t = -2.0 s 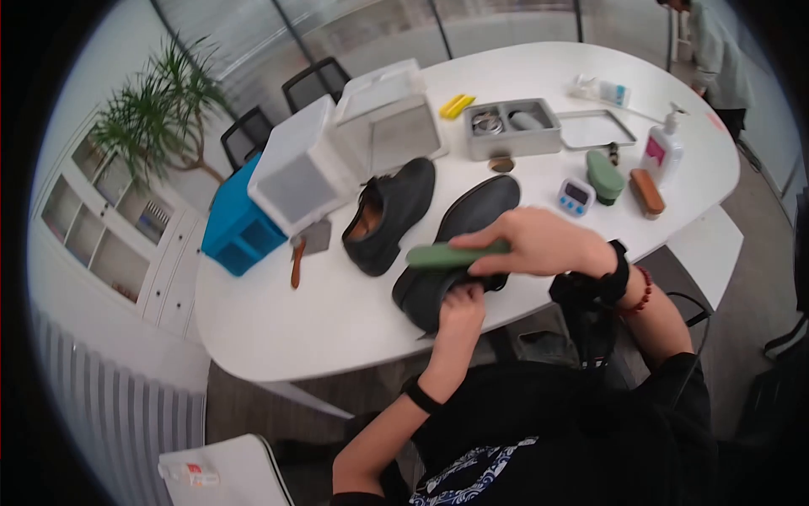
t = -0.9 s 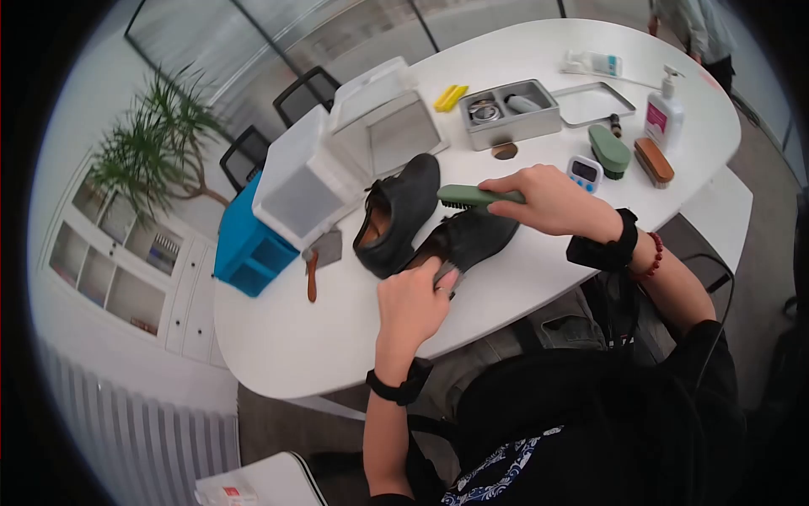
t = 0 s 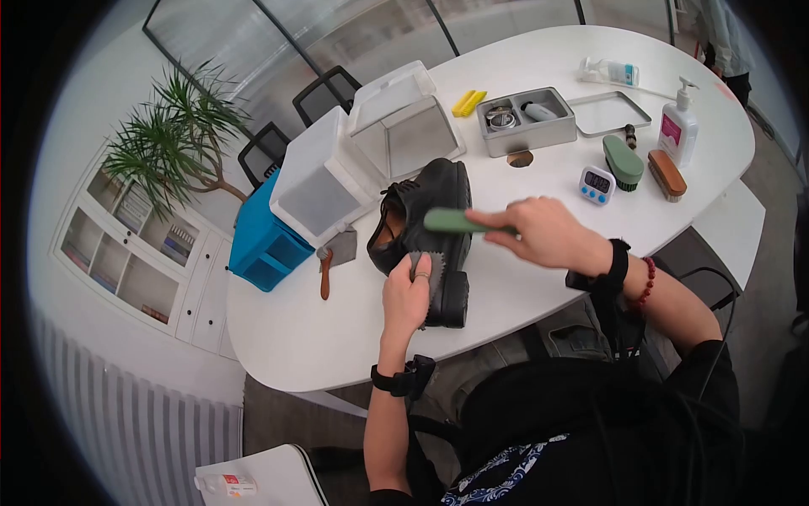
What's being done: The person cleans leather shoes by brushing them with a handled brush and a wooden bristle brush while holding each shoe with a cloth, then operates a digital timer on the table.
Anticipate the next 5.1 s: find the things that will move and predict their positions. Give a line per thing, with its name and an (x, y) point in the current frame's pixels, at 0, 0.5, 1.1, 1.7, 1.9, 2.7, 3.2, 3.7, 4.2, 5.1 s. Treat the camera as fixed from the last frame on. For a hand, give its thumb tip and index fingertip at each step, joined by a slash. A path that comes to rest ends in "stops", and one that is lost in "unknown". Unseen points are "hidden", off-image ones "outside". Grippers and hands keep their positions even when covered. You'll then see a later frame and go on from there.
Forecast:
black leather shoe: (442, 248) (456, 245) (465, 240) (472, 237) stops
green long-handled brush: (477, 221) (502, 206) (518, 182) (519, 211) (519, 187) (519, 213) (522, 214) (518, 215) (523, 211) (512, 193)
small gray cloth: (426, 268) (440, 273) (448, 271) (471, 277) stops
left hand: (426, 254)/(425, 266) (438, 261)/(428, 274) (448, 263)/(433, 274) (471, 277)/(457, 284) stops
right hand: (493, 239)/(474, 216) (515, 222)/(497, 201) (522, 196)/(514, 177) (524, 225)/(521, 212) (525, 207)/(521, 194) (529, 225)/(521, 210) (528, 225)/(520, 211) (524, 228)/(518, 212) (533, 221)/(530, 208) (524, 212)/(528, 201)

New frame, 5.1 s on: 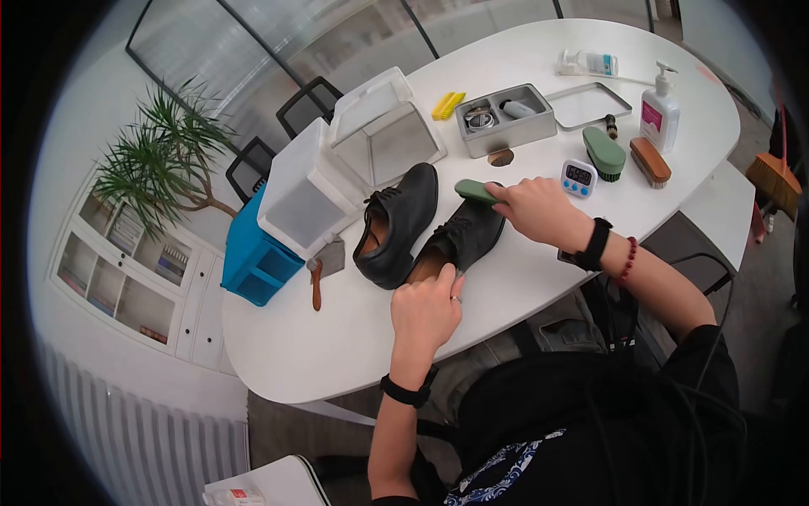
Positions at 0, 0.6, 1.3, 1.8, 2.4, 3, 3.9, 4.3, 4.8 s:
green long-handled brush: (487, 194) (494, 186) (541, 145) (519, 222) stops
wooden bristle brush: (650, 162) (650, 162) (650, 162) (650, 162) (643, 161) (485, 204) (478, 219) (485, 207) (488, 194)
small gray cloth: (459, 276) (458, 275) (452, 271) (453, 272) (453, 272) (463, 288) (462, 293) (462, 292) (460, 284)
left hand: (460, 279)/(445, 286) (459, 278)/(445, 285) (453, 274)/(440, 281) (452, 275)/(440, 282) (451, 275)/(440, 283) (463, 288)/(449, 297) (466, 296)/(454, 295) (465, 294)/(453, 295) (463, 287)/(448, 291)
right hand: (505, 211)/(508, 200) (506, 200)/(504, 187) (561, 158)/(559, 159) (604, 117)/(621, 112) (633, 145)/(641, 144) (484, 212)/(481, 187) (482, 229)/(474, 202) (484, 215)/(481, 190) (490, 202)/(490, 185)

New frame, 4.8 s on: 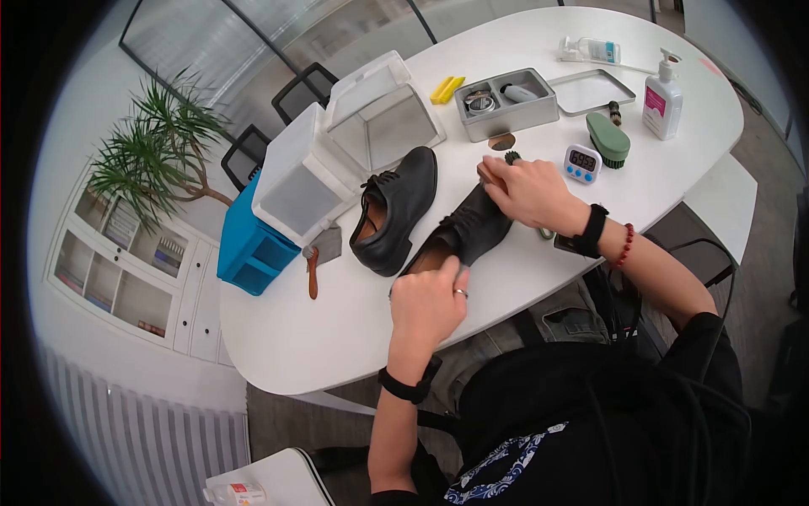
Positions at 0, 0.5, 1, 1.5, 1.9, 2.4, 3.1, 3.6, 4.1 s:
black leather shoe: (461, 234) (451, 233) (459, 222) (468, 218) (461, 239) (463, 226) (454, 245) stops
wooden bristle brush: (493, 176) (442, 253) (450, 248) (451, 233) (486, 184) (460, 251) (484, 208) (485, 179) (479, 212)
small gray cloth: (461, 271) (410, 270) (422, 267) (430, 268) (452, 273) (451, 300) (446, 288) (461, 292) (459, 291)
left hand: (464, 274)/(449, 278) (418, 260)/(417, 272) (431, 258)/(427, 269) (439, 262)/(431, 273) (453, 267)/(439, 280) (446, 295)/(439, 292) (456, 286)/(435, 301) (463, 295)/(449, 303) (465, 288)/(446, 303)
right hand: (492, 186)/(492, 169) (450, 273)/(432, 233) (456, 265)/(444, 223) (458, 250)/(446, 205) (484, 194)/(482, 175) (457, 277)/(446, 216) (482, 215)/(475, 181) (487, 186)/(484, 160) (484, 220)/(482, 201)

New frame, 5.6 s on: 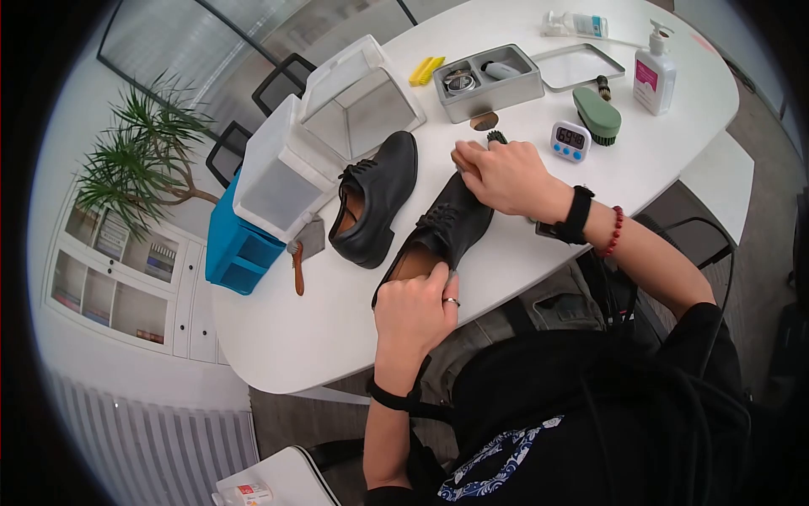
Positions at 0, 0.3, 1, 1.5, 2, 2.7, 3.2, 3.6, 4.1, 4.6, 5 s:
wooden bristle brush: (469, 162) (464, 176) (467, 161) (467, 175) (468, 192) (460, 190) (463, 182) (458, 175) (465, 189) (467, 198) (451, 168)
small gray cloth: (451, 280) (448, 276) (447, 274) (445, 275) (440, 272) (440, 272) (441, 273) (442, 272) (441, 274) (436, 269) (449, 272)
left hand: (451, 280)/(439, 287) (448, 278)/(435, 285) (446, 276)/(434, 283) (444, 276)/(431, 284) (441, 274)/(429, 283) (442, 275)/(430, 283) (445, 272)/(430, 280) (441, 273)/(427, 279) (442, 274)/(430, 279) (438, 269)/(426, 277) (444, 276)/(434, 283)
right hand: (467, 173)/(468, 157) (465, 188)/(460, 168) (470, 169)/(472, 156) (469, 189)/(465, 167) (469, 194)/(464, 173) (467, 196)/(468, 186) (471, 192)/(462, 174) (460, 186)/(454, 166) (468, 197)/(468, 180) (474, 203)/(477, 195) (455, 175)/(456, 161)

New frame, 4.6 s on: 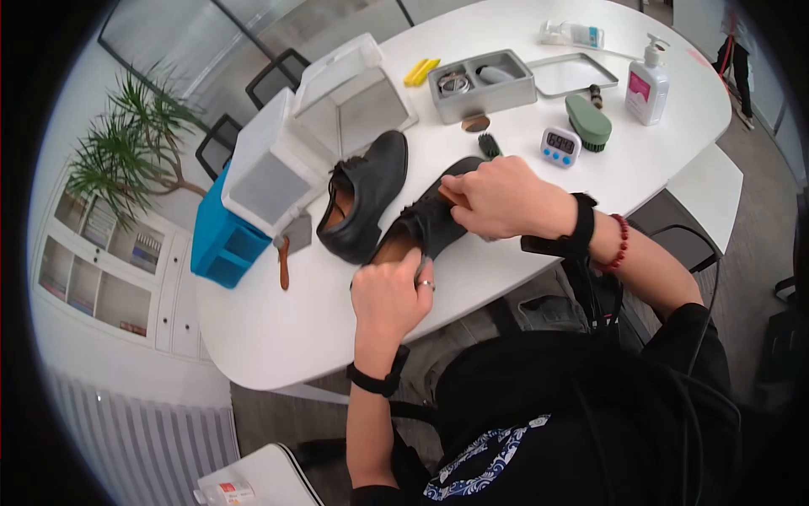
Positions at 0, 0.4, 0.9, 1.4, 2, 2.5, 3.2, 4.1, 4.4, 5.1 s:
black leather shoe: (421, 224) (419, 225) (420, 228) (422, 234) (431, 237) (440, 234) (454, 234) (436, 232) (443, 228) (453, 223)
wooden bristle brush: (456, 196) (442, 167) (448, 180) (453, 197) (464, 197) (452, 174) (475, 170) (467, 176) (475, 168) (478, 149)
left hand: (425, 266)/(413, 274) (431, 273)/(420, 279) (430, 275)/(418, 280) (428, 279)/(421, 285) (430, 278)/(420, 283) (433, 277)/(422, 285) (440, 266)/(425, 271) (442, 270)/(435, 275) (449, 276)/(441, 280) (455, 280)/(445, 283)
right hand: (463, 201)/(466, 194) (446, 173)/(447, 161) (452, 185)/(459, 178) (455, 198)/(464, 197) (461, 197)/(457, 187) (450, 177)/(452, 169) (480, 173)/(492, 175) (466, 172)/(468, 167) (477, 174)/(480, 168) (478, 161)/(477, 145)

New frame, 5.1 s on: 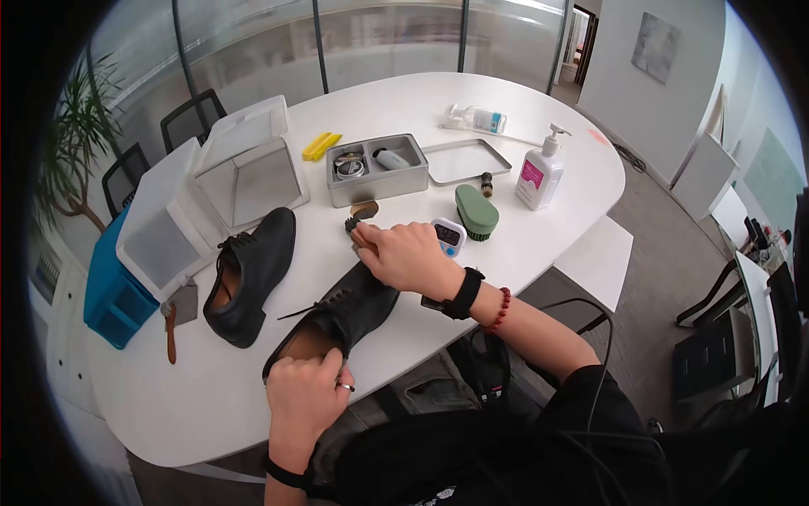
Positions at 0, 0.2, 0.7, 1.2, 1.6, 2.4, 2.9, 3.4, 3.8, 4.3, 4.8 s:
black leather shoe: (338, 316) (335, 318) (340, 314) (339, 316) (345, 350) (338, 319) (331, 349) (333, 354) (338, 320) (336, 359) (338, 360)
wooden bristle brush: (365, 240) (369, 250) (371, 229) (366, 239) (340, 281) (318, 380) (325, 297) (314, 342) (284, 398) (301, 364) (292, 377)
left hand: (341, 372)/(332, 375) (339, 367)/(329, 367) (339, 365)/(328, 369) (348, 367)/(338, 373) (363, 381)/(365, 394) (356, 369)/(355, 378) (348, 371)/(351, 382) (355, 371)/(355, 380) (357, 364)/(358, 371) (354, 370)/(351, 374) (359, 368)/(352, 354)
right hand: (364, 253)/(364, 236) (365, 259)/(363, 242) (368, 241)/(370, 222) (365, 246)/(366, 238) (343, 290)/(343, 279) (330, 385)/(301, 351) (330, 314)/(311, 280) (315, 354)/(291, 318) (301, 414)/(265, 383) (314, 379)/(281, 344) (303, 389)/(275, 364)

